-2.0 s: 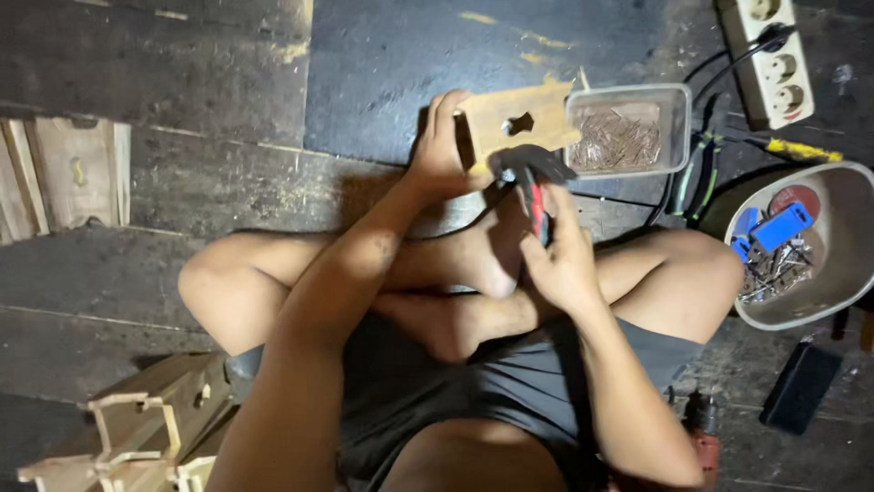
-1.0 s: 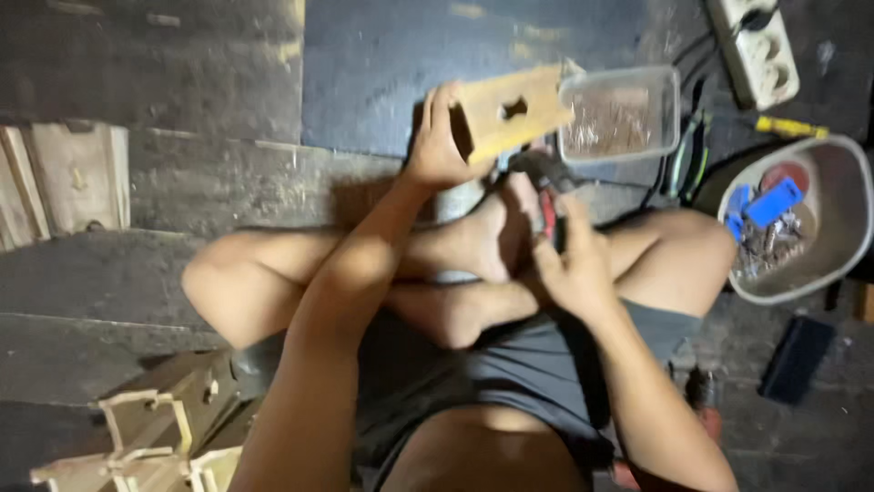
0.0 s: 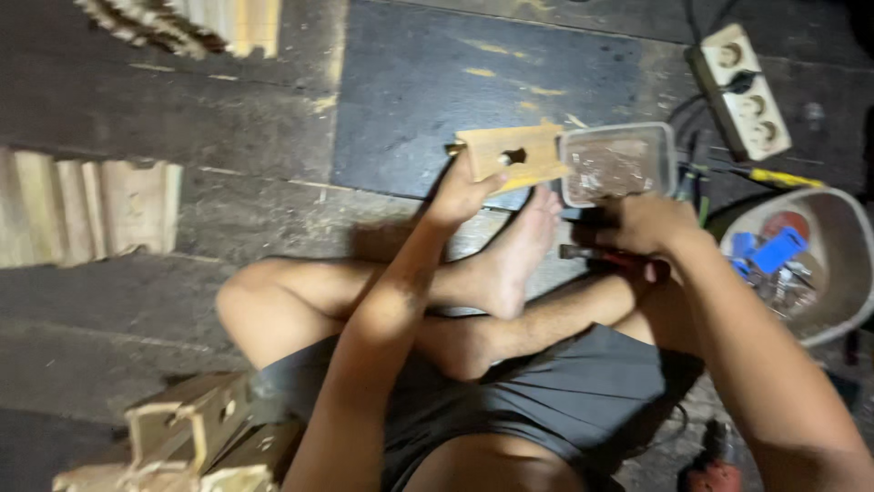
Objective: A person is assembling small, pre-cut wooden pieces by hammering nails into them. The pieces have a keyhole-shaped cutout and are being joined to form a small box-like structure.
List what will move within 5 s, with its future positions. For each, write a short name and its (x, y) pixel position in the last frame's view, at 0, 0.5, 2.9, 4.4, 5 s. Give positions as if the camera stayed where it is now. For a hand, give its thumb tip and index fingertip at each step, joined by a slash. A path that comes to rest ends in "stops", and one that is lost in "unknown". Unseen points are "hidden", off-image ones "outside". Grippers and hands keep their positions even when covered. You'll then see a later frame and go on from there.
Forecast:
right hand: (593, 234)/(609, 226) (602, 185)/(611, 177) outside (560, 210)/(565, 207) (536, 184)/(544, 148)

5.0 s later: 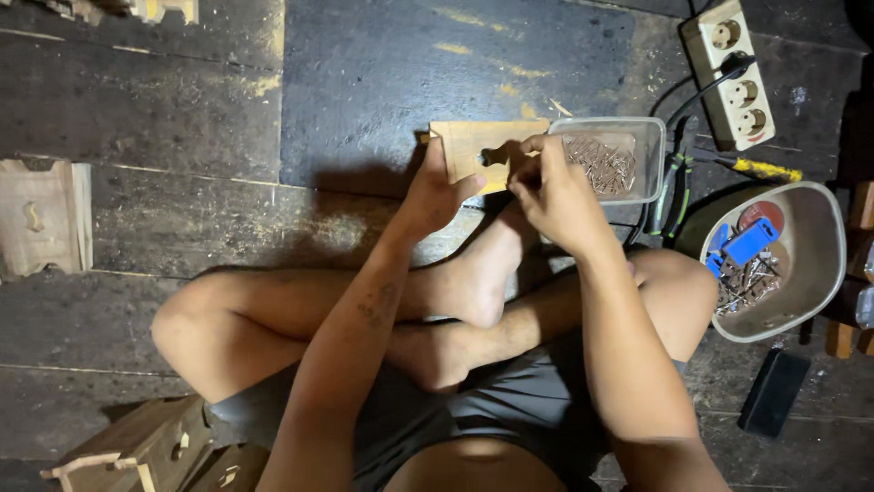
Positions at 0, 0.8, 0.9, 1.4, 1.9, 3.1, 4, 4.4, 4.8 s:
wooden box with keyhole cutout: (486, 154) (493, 157) (490, 154) (490, 157) (490, 156) (491, 145) (482, 148) (489, 150) (444, 133)
claw hammer with red and black handle: hidden hidden (583, 265) (596, 237) (556, 220) (577, 218) (565, 220) (551, 241) (576, 265)
left hand: (497, 174)/(472, 140) (485, 176)/(472, 141) (484, 174)/(473, 140) (485, 176)/(474, 136) (482, 178)/(470, 136) (483, 182)/(469, 136) (478, 177)/(463, 133) (485, 165)/(466, 130) (432, 129)/(449, 88)
right hand: (516, 190)/(525, 151) (553, 235)/(586, 207) (582, 268)/(601, 249) (579, 273)/(614, 222) (545, 252)/(567, 203) (542, 255)/(561, 225) (537, 255)/(546, 229) (552, 274)/(555, 226) (572, 283)/(578, 243)

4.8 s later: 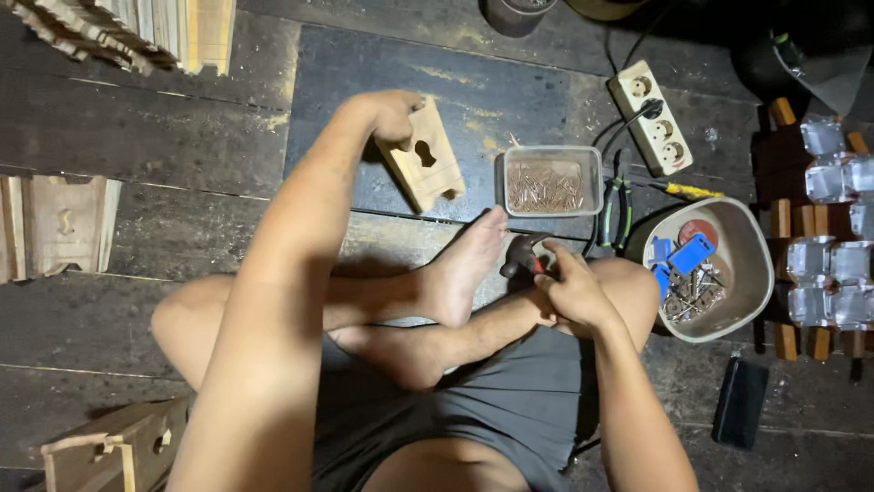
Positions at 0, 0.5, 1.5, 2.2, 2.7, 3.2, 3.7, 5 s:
wooden box with keyhole cutout: (421, 154) (435, 171) (431, 176) (433, 174) (434, 171) (423, 173) (417, 158) (432, 192)
claw hammer with red and black handle: (535, 264) (524, 278) (529, 277) (529, 277) (529, 277) (529, 277) (529, 277) hidden
left hand: (410, 149)/(424, 120) (451, 207)/(477, 186) (452, 220)/(435, 182) (459, 208)/(438, 180) (460, 207)/(439, 176) (446, 213)/(426, 177) (433, 197)/(395, 180) (401, 176)/(401, 174)
right hand: (533, 279)/(537, 246) (516, 294)/(511, 263) (530, 197)/(535, 179) (544, 179)/(547, 179) (550, 181)/(553, 180) (554, 188)/(562, 166) (563, 188)/(569, 170) (443, 163)/(435, 160)

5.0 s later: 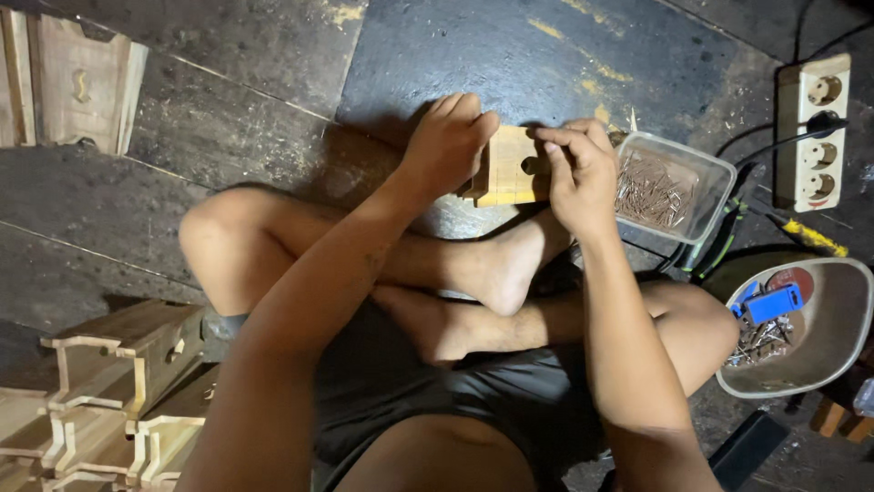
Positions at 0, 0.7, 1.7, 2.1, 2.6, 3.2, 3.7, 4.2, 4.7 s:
wooden box with keyhole cutout: (516, 165) (505, 166) (540, 166) (534, 165) (521, 166) (530, 157) (512, 178) (514, 175) (517, 167)
claw hammer with red and black handle: hidden hidden (588, 277) (628, 265) (585, 167) (608, 169) (573, 183) (571, 173) (583, 166)
small nail: (533, 133) (514, 130) (514, 127) (515, 126) hidden hidden hidden hidden hidden
right hand: (547, 141)/(540, 135) (523, 136)/(528, 102) (580, 285)/(606, 276) (622, 291)/(634, 264) (564, 197)/(577, 155) (571, 209)/(589, 178) (556, 203)/(574, 189) (557, 200)/(572, 187) (558, 198)/(576, 173)

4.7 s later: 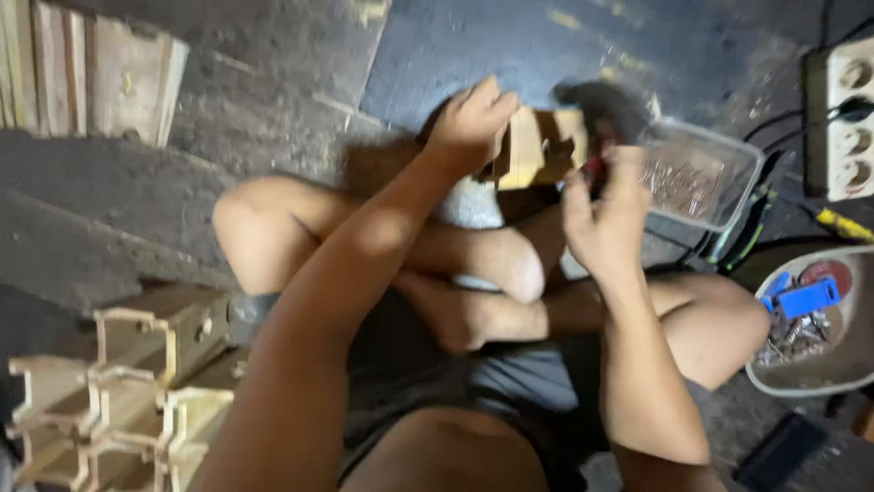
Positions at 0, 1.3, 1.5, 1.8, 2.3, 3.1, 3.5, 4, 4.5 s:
wooden box with keyhole cutout: (537, 148) (534, 156) (553, 146) (571, 142) (549, 111) (590, 115) (585, 126) stops
claw hammer with red and black handle: (602, 137) (561, 156) (622, 224) (632, 254) (623, 266) stops
left hand: (504, 104)/(498, 110) (517, 115)/(509, 112) (505, 127)/(505, 110) (521, 189)/(572, 92) (544, 131)/(577, 41) (546, 179)/(579, 89) (551, 171)/(564, 89) (545, 176)/(553, 97) (549, 178)/(556, 98)
right hand: (577, 171)/(596, 145) (555, 186)/(568, 132) (603, 249)/(635, 195) (617, 273)/(633, 241) (645, 235)/(648, 232) (711, 152)/(713, 153) (690, 172)/(694, 163) (702, 179)/(711, 172) (700, 190)/(705, 185)

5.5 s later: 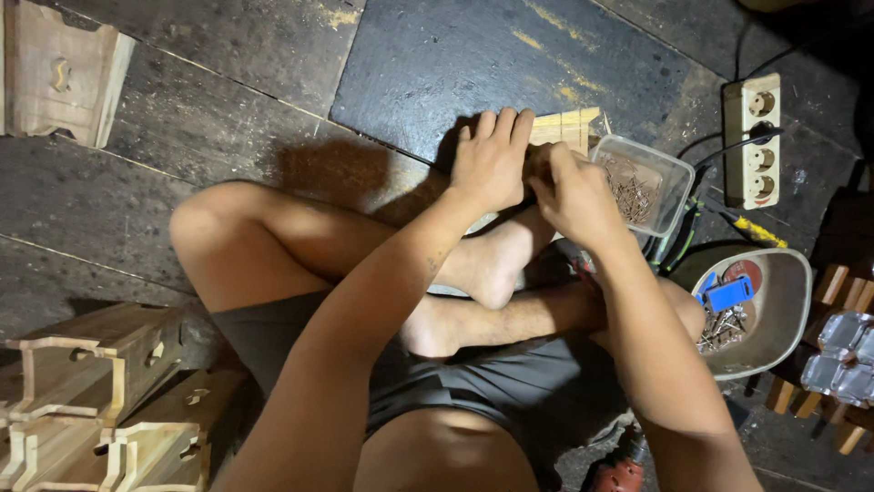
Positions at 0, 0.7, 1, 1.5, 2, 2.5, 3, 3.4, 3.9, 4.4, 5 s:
wooden box with keyhole cutout: (557, 139) (551, 144) (548, 145) (550, 150) (551, 150) (548, 154) (552, 144) (556, 135) (554, 141) (546, 162) (563, 170)
claw hammer with red and black handle: (580, 265) (588, 261) (592, 259) (598, 255) (584, 215) (575, 216) (604, 215) (570, 194) (561, 204) (557, 236) (591, 259)
left hand: (513, 176)/(526, 114) (514, 177)/(527, 115) (522, 189)/(526, 115) (524, 184)/(527, 116) (519, 183)/(526, 115) (524, 180)/(525, 114) (524, 171)/(526, 115) (525, 168)/(526, 112) (522, 168)/(525, 116) (524, 179)/(523, 114) (530, 222)/(552, 113)
right hand: (537, 182)/(545, 165) (535, 180)/(539, 177) (561, 232)/(593, 230) (592, 284)/(600, 267) (582, 253)/(588, 203) (576, 250)/(592, 208) (578, 252)/(591, 238) (564, 248)/(580, 203) (559, 247)/(565, 214) (559, 259)/(572, 224) (589, 278)/(603, 265)

